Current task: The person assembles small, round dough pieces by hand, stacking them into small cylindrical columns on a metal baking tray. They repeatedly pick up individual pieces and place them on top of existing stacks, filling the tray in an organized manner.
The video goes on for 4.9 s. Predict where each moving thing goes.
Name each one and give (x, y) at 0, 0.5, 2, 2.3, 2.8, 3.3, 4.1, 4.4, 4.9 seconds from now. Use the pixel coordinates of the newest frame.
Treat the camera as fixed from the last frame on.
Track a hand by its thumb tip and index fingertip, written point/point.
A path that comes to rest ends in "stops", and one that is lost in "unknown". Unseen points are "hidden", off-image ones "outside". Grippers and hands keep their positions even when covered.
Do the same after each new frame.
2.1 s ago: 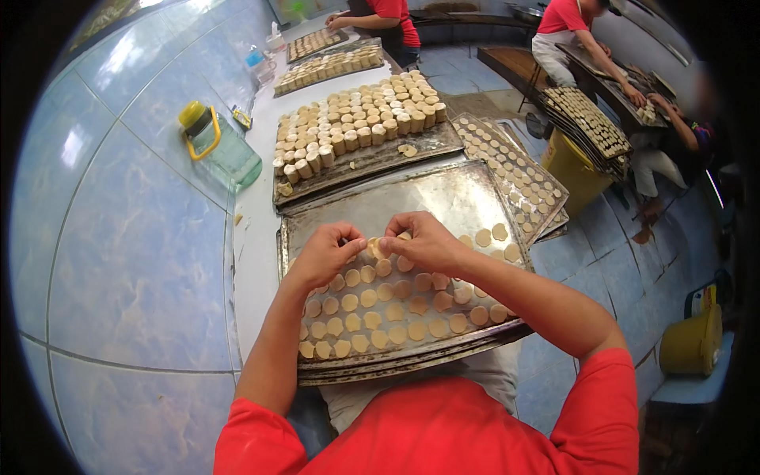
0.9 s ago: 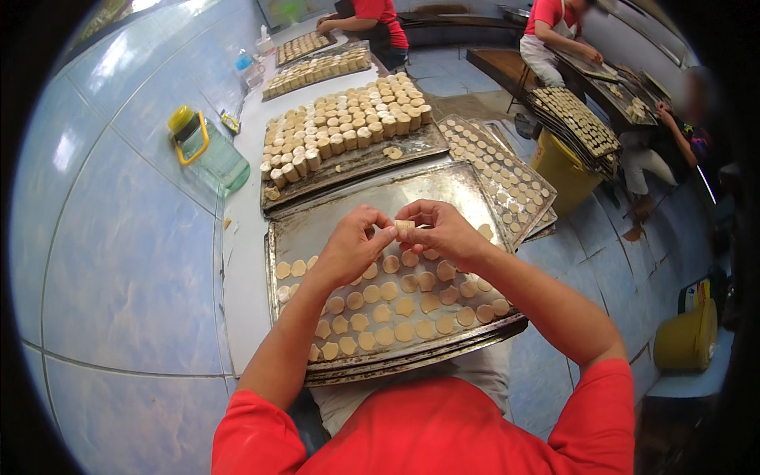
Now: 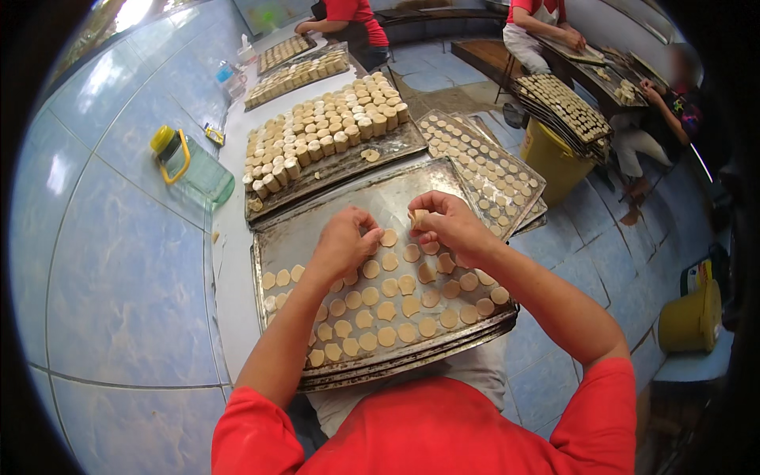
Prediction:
stack of dough discs: (419, 217) (436, 218) (480, 204) (484, 203) (474, 189) (456, 188) (414, 203) (411, 203) hidden
left hand: (385, 228)/(375, 232) (414, 222)/(404, 223) (456, 199)/(450, 206) (462, 201)/(452, 203) (459, 186)/(445, 190) (440, 194)/(427, 198) (404, 206)/(399, 209) (403, 210)/(392, 212) (274, 207)/(271, 213)
right hand: (412, 222)/(410, 211) (431, 220)/(429, 212) (474, 196)/(469, 196) (484, 197)/(484, 201) (471, 187)/(467, 182) (458, 185)/(460, 190) (416, 200)/(419, 204) (414, 202)/(411, 207) (395, 191)/(395, 185)

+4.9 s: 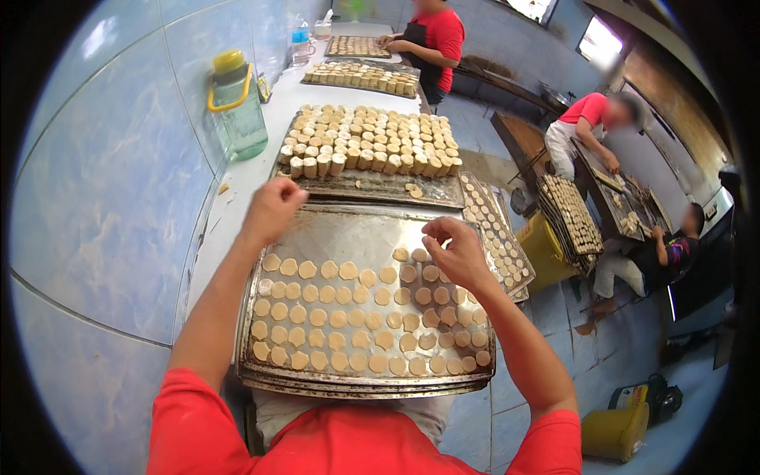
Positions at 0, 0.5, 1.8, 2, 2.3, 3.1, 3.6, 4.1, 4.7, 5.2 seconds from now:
stack of dough discs: hidden hidden hidden hidden hidden hidden (338, 165) (338, 165) (375, 181) (389, 229)
left hand: (304, 194)/(296, 198) (273, 197)/(271, 201) (296, 202)/(285, 197) (301, 201)/(292, 198) (298, 201)/(291, 197) (280, 206)/(283, 208) (281, 204)/(279, 203) (281, 204)/(277, 206) (280, 199)/(278, 197) (359, 221)/(355, 221)
right hand: (425, 237)/(426, 231) (390, 222)/(397, 213) (226, 252)/(206, 238) (227, 261)/(211, 242) (233, 265)/(228, 248) (232, 213)/(229, 220) (227, 237)/(215, 209) (343, 183)/(353, 155) (367, 191)/(372, 175) (377, 227)/(380, 218)

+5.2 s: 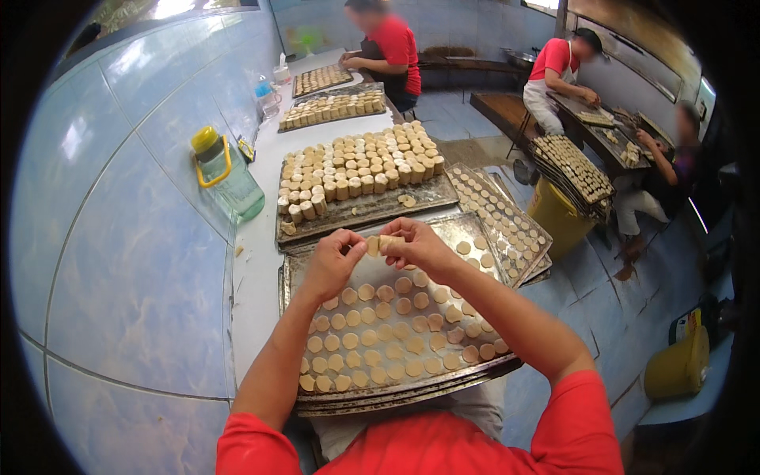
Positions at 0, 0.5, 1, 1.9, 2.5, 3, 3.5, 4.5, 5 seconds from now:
stack of dough discs: (389, 245) (403, 255) (383, 266) (347, 274) (318, 278) (309, 262) (305, 259) (350, 248) (366, 245)
left hand: (362, 246)/(360, 246) (385, 255)/(379, 258) (372, 264)/(364, 270) (328, 272)/(323, 278) (309, 276)/(306, 282) (300, 263)/(301, 268) (299, 260)/(298, 266) (332, 253)/(325, 259) (359, 244)/(353, 251)
right hand: (380, 246)/(382, 236) (394, 253)/(393, 248) (379, 265)/(378, 262) (341, 270)/(345, 269) (316, 278)/(317, 273) (305, 262)/(310, 256) (307, 261)/(314, 260) (343, 249)/(343, 245) (361, 248)/(358, 243)

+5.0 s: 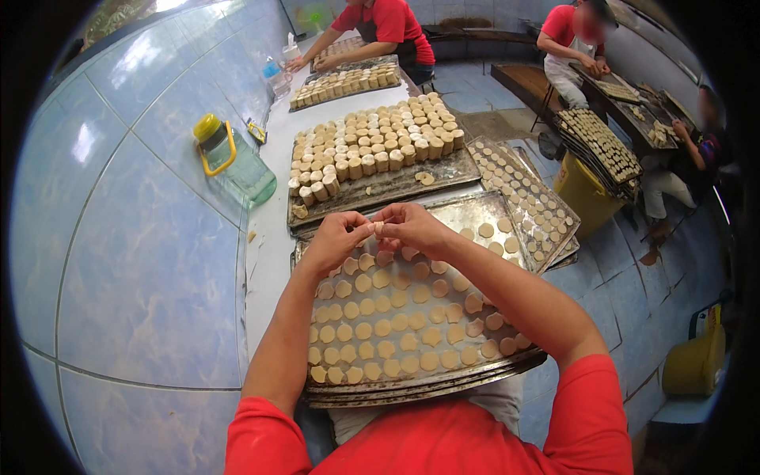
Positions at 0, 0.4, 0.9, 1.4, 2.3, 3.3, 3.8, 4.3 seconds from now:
stack of dough discs: (380, 228) (397, 225) (420, 221) (442, 220) hidden hidden hidden hidden
stack of dough discs: (331, 185) (331, 185) (331, 185) (331, 185) (331, 185) (366, 181) (407, 215) (508, 204)
left hand: (373, 227)/(368, 233) (391, 224)/(383, 232) (406, 222)/(396, 228) (417, 220)/(409, 222) (296, 238)/(294, 243) (302, 243)/(302, 247) (391, 217)/(388, 220) (467, 207)/(456, 206)
right hand: (376, 231)/(374, 224) (393, 224)/(396, 216) (417, 219)/(422, 223) (436, 218)/(438, 224) (409, 259)/(414, 242) (362, 189)/(364, 173) (402, 219)/(399, 207) (499, 203)/(498, 194)

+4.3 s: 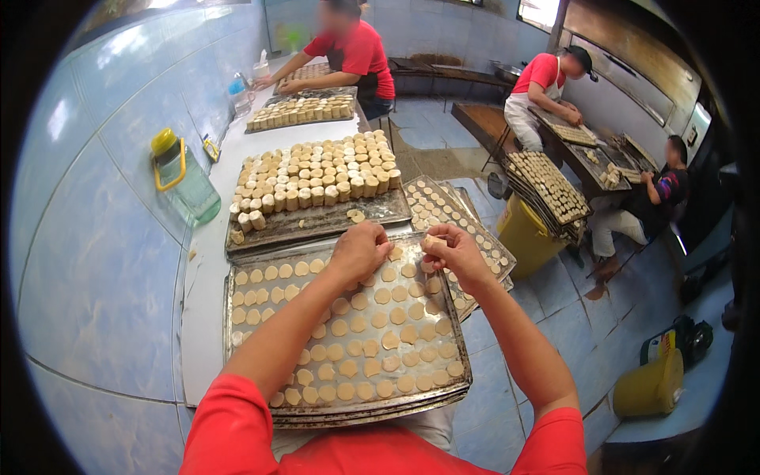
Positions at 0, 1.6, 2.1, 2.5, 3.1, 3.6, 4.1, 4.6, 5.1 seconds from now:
shiny metal baking tray: (342, 323) (342, 323) (342, 323) (342, 323) (349, 326) (328, 337) (356, 333) (532, 243) (460, 242)
stack of dough discs: (433, 245) (425, 318) (489, 326) (488, 382) (483, 379) (479, 420) (470, 467) (516, 349) (422, 307)
left hand: (394, 245)/(385, 243) (407, 319)/(401, 319) (414, 255)/(409, 254) (404, 253)/(403, 242) (316, 267)/(311, 240) (208, 369)/(225, 372) (165, 319)/(206, 324) (308, 349)/(309, 344) (302, 354)/(303, 350)
right hand: (425, 243)/(426, 234) (412, 324)/(417, 298) (470, 322)/(472, 312) (467, 378)/(471, 370) (468, 376)/(467, 364) (477, 410)/(461, 366) (464, 448)/(439, 409) (517, 334)/(520, 306) (428, 291)/(436, 279)

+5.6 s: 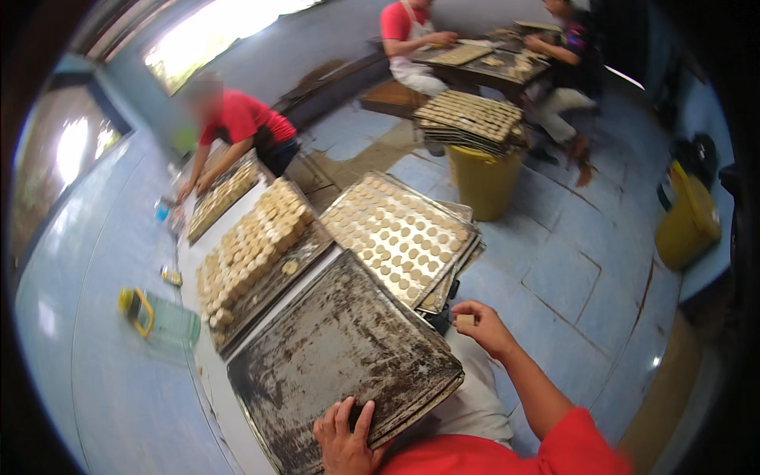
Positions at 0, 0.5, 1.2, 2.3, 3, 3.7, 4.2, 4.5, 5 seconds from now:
stack of dough discs: (464, 321) (417, 377) (455, 386) (443, 392) (435, 409) (389, 420) (406, 422) (387, 429) (357, 439)
left hand: (390, 438)/(369, 408) (401, 420)/(384, 401) (415, 388)/(414, 392) (417, 397)/(410, 398) (393, 422)/(390, 420) (379, 434)/(373, 432) (355, 438)/(353, 435) (347, 444)/(342, 443) (353, 451)/(346, 445)
right hand: (456, 321)/(451, 311) (416, 388)/(407, 364) (433, 395)/(437, 387) (439, 399)/(429, 380) (414, 416)/(412, 408) (398, 428)/(382, 411) (390, 431)/(385, 422) (374, 428)/(372, 425) (371, 443)/(350, 423)

